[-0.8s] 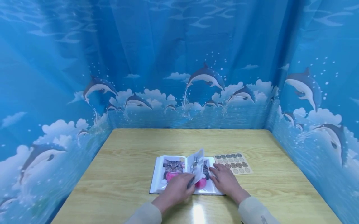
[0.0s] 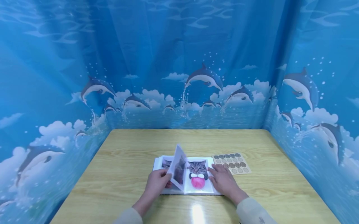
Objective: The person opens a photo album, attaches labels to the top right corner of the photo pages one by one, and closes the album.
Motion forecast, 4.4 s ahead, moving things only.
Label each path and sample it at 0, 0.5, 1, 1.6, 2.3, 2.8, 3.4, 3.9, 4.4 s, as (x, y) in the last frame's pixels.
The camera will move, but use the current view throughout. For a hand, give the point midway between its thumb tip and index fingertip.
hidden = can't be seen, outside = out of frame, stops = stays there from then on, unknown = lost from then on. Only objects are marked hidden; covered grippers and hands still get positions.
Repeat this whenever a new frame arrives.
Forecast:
left hand: (172, 175) (162, 182) (159, 186) (157, 188) (168, 177) (189, 169) (211, 166) (215, 166) (216, 167)
right hand: (209, 173) (208, 173) (208, 173) (208, 173) (210, 171) (228, 164) (243, 163) (246, 163) (247, 167)

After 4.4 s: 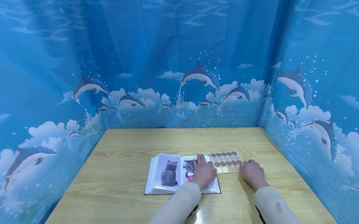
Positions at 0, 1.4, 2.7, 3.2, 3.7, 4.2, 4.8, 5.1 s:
sheet of round labels: (227, 162) (217, 152) (213, 148) (210, 151) (207, 151) stops
round beige label: (225, 170) (211, 156) (213, 153) (211, 155) (211, 156) (210, 157) (211, 158) (213, 158)
left hand: (213, 166) (203, 152) (209, 155) (208, 155) (208, 157) stops
right hand: (243, 165) (234, 156) (230, 155) (226, 154) (212, 158) (210, 160) (212, 160) (214, 159)

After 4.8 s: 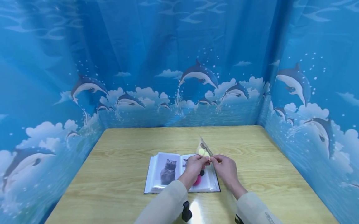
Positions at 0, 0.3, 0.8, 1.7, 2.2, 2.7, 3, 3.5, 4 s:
sheet of round labels: (205, 149) (205, 149) (207, 153) (221, 160) (221, 162) (227, 163) stops
round beige label: (210, 157) (212, 157) (219, 155) (226, 152) (220, 153) (212, 153) (205, 154) (193, 155) (186, 155)
left hand: (209, 158) (209, 158) (206, 157) (222, 170) (211, 165) (195, 165) (184, 169) (172, 176) (169, 179)
right hand: (211, 159) (213, 158) (221, 155) (228, 151) (222, 153) (213, 153) (207, 153) (195, 153) (188, 154)

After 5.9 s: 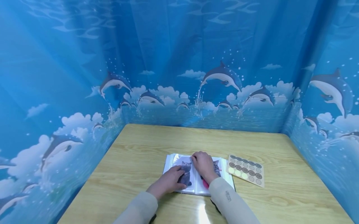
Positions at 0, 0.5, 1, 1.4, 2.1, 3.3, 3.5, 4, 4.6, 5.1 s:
right hand: (191, 157) (190, 159) (190, 160) (190, 162) (188, 164) (187, 167) unknown

